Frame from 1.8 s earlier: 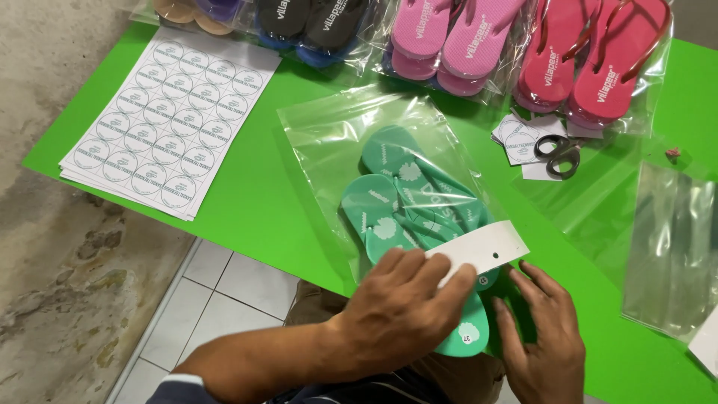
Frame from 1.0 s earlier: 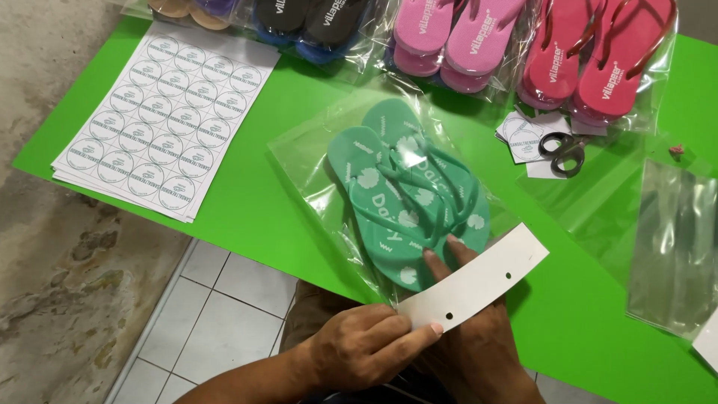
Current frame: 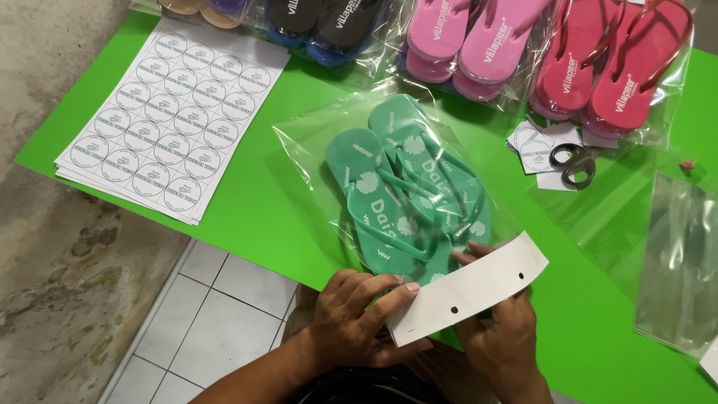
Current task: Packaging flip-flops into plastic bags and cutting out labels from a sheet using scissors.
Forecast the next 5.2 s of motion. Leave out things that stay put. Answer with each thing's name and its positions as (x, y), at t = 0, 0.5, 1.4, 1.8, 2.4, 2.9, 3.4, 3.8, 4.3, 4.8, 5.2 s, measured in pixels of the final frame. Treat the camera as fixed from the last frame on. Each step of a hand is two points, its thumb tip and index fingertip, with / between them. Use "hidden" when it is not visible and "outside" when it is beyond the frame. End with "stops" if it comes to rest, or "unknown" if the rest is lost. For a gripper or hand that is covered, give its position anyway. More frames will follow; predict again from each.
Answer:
pair of green Daisy flip-flops: (408, 193) (406, 199) (392, 198) (392, 200) (389, 195) (394, 197) (391, 193) (378, 181) (380, 186) (382, 190) (387, 192)
clear plastic bag with white header card: (406, 208) (402, 210) (389, 207) (386, 206) (386, 204) (394, 203) (395, 207) (391, 205) (389, 208) (393, 209) (397, 212)
left hand: (430, 347)/(409, 290) (427, 341)/(401, 246) (430, 330)/(411, 241) (431, 332)/(412, 242) (426, 310)/(434, 281) (450, 343)/(446, 306) (399, 339)/(389, 352) (408, 343)/(399, 354) (434, 366)/(409, 332) (400, 323)/(385, 271) (355, 131)/(337, 106)
right hand: (453, 297)/(464, 257) (460, 289)/(460, 267) (431, 298)/(433, 252) (423, 308)/(427, 257) (420, 309)/(423, 257) (416, 311)/(421, 254) (443, 295)/(436, 294) (411, 303)/(410, 283) (414, 300)/(432, 262) (448, 278)/(474, 217) (540, 283)/(504, 263)

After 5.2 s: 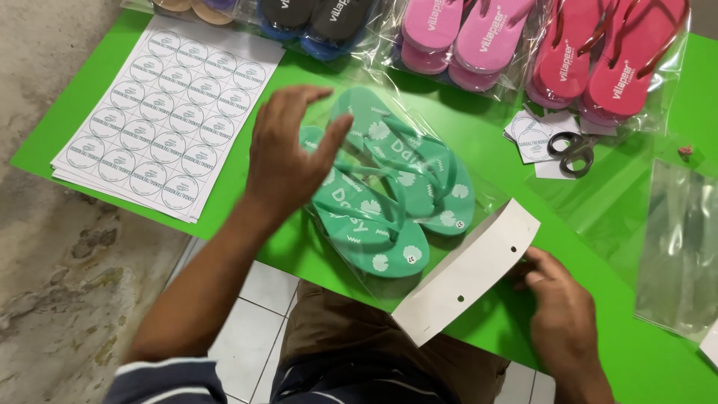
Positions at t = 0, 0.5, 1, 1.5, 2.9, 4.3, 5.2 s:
clear plastic bag with white header card: (395, 204) (400, 203) (398, 200) (394, 196) (411, 196) (411, 196) (399, 190)
small cut-out paper label: (534, 139) (534, 139) (534, 139) (534, 139) (544, 140) (571, 186) (576, 180)
left hand: (349, 123)/(331, 98) (362, 72)/(356, 101) (335, 84)/(301, 113) (335, 91)/(314, 112) (532, 129)/(528, 116) (551, 183)/(541, 177) (556, 334)/(531, 288)
right hand: (538, 270)/(502, 252) (535, 201)/(534, 222) (500, 262)/(506, 285) (563, 219)/(550, 236) (572, 166)/(568, 151) (579, 173)/(574, 175) (588, 181)/(599, 188)

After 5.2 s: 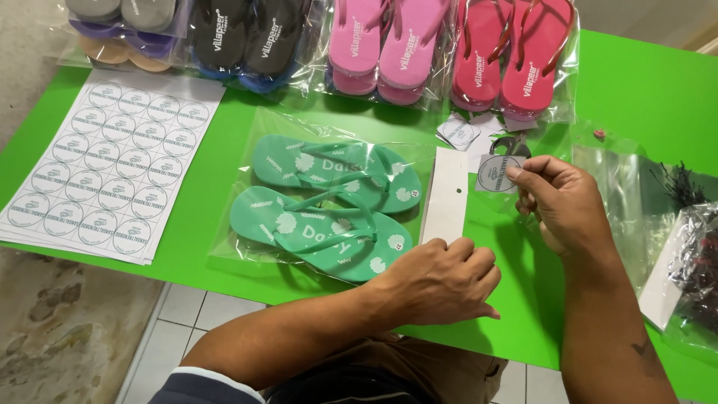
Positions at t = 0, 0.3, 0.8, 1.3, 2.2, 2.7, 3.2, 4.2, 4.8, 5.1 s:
pair of green Daisy flip-flops: (328, 205) (328, 205) (328, 205) (328, 205) (336, 215) (367, 245) (383, 272) (410, 258) (414, 244) (415, 267)
clear plastic bag with white header card: (342, 204) (340, 204) (340, 205) (345, 206) (353, 218) (378, 240) (386, 261) (408, 246) (414, 234) (413, 258)
small cut-out paper label: (498, 173) (487, 205) (416, 216) (402, 219) (404, 223) (424, 211) (405, 201) (424, 186) (413, 171) (405, 190)
left hand: (500, 318)/(472, 278) (507, 322)/(456, 291) (516, 295)/(468, 290) (524, 303)/(472, 298) (266, 126)/(244, 126) (262, 214)/(254, 236) (284, 344)/(252, 366) (400, 136)/(389, 153) (370, 127)/(365, 147) (365, 129)/(361, 134)
right hand: (511, 173)/(521, 178) (500, 202)/(506, 217) (457, 228)/(450, 237) (415, 220)/(457, 223) (457, 233)/(461, 247) (479, 202)/(482, 209) (494, 196)/(495, 186) (491, 162)/(500, 156) (496, 156)/(491, 158) (481, 164)/(477, 164)

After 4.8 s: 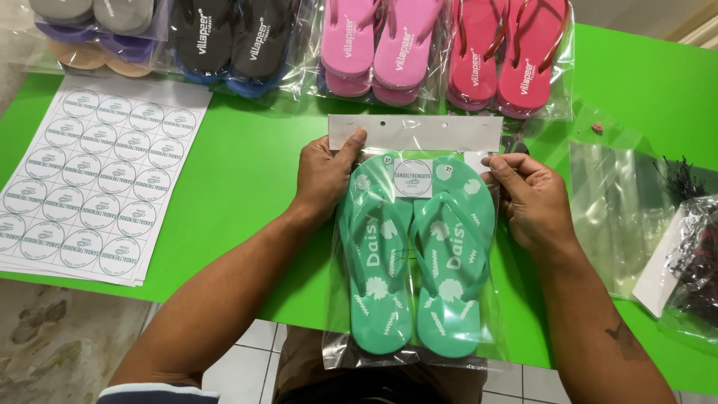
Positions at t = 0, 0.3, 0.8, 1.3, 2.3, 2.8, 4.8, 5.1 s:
pair of green Daisy flip-flops: (415, 251) (417, 275) (412, 280) (427, 250) (423, 272) (422, 270) (412, 287) (403, 294)
clear plastic bag with white header card: (415, 241) (414, 266) (409, 273) (424, 244) (425, 263) (422, 260) (412, 274) (403, 279)
small cut-out paper label: (413, 178) (404, 198) (391, 206) (389, 191) (401, 199) (407, 197) (422, 218) (414, 220)
left hand: (366, 133)/(361, 153) (362, 135)/(357, 140) (444, 151)/(432, 155) (422, 119)/(410, 131) (391, 144)/(361, 154) (337, 169)/(323, 179) (300, 331)/(294, 321) (333, 389)/(322, 394)
right hand: (495, 159)/(490, 160) (480, 167)/(476, 167) (493, 203)/(481, 217) (556, 330)/(547, 362) (601, 391)/outside (478, 177)/(482, 201) (532, 269)/(541, 242) (461, 395)/(457, 367)

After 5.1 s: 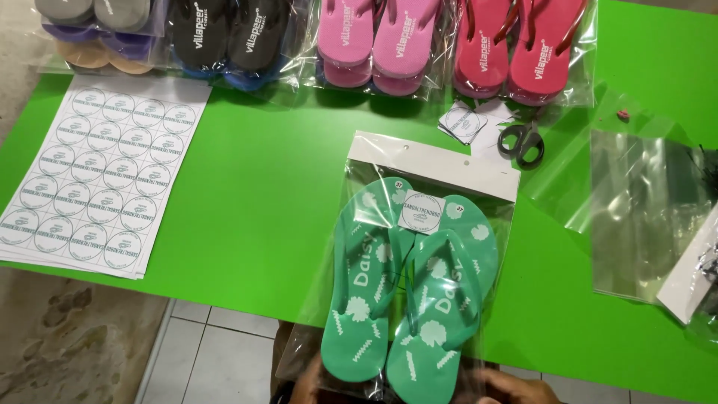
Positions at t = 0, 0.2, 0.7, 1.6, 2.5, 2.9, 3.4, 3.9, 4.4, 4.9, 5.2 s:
pair of green Daisy flip-flops: (408, 287) (403, 278) (404, 279) outside outside stops
clear plastic bag with white header card: (408, 273) (405, 263) (411, 258) outside outside stops
small cut-out paper label: (421, 212) (423, 208) (429, 204) hidden hidden hidden outside stops
left hand: (337, 380)/(327, 384) (374, 353)/(357, 324) (374, 352)/(352, 320) (558, 37)/(557, 50) (499, 161)/(488, 171) (437, 217)/(437, 204) (413, 167)/(411, 161) (414, 172)/(406, 172) (201, 87)/(201, 88) (195, 96)/(193, 82) (189, 91)/(187, 85)
right hand: (462, 394)/(460, 364) (433, 372)/(428, 371) (428, 378)/(428, 372) (529, 328)/(500, 307) (513, 320)/(493, 313) (463, 292)/(464, 286) (559, 153)/(566, 150) (495, 175)/(507, 157) (500, 184)/(507, 168) stops

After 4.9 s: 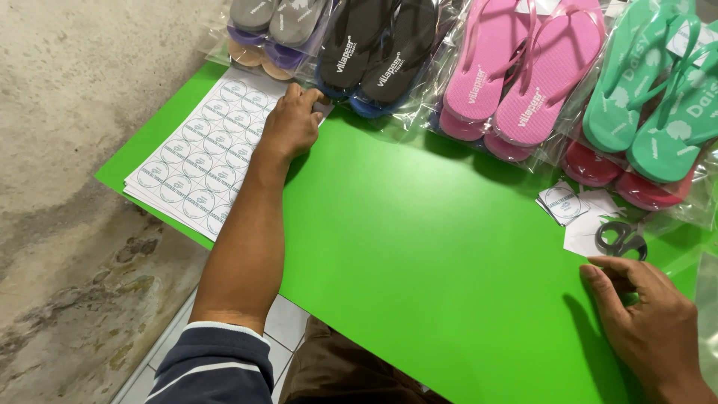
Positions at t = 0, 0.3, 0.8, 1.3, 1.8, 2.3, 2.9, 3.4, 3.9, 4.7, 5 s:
sheet of printed round labels: (220, 153) (220, 153) (220, 147) (217, 145) (219, 146) (219, 144) (219, 146) (218, 143) (182, 157) (497, 220) (494, 220)
left hand: (319, 114)/(320, 101) (316, 108)/(315, 102) (316, 145)/(301, 135) (305, 136)/(293, 132) (308, 133)/(296, 130) (318, 133)/(301, 133) (310, 128)/(290, 130) (301, 113)/(294, 124) (259, 83)/(254, 87) (523, 218)/(522, 171) (433, 166)/(412, 150)
right hand: (590, 279)/(595, 266) (590, 279)/(596, 267) (588, 279)/(594, 267) (589, 280)/(595, 269) (588, 281)/(593, 269) (586, 281)/(591, 269) (585, 281)/(589, 269) (584, 281)/(589, 270) (582, 280)/(587, 268) (610, 272)/(599, 263) (613, 274)/(606, 263)

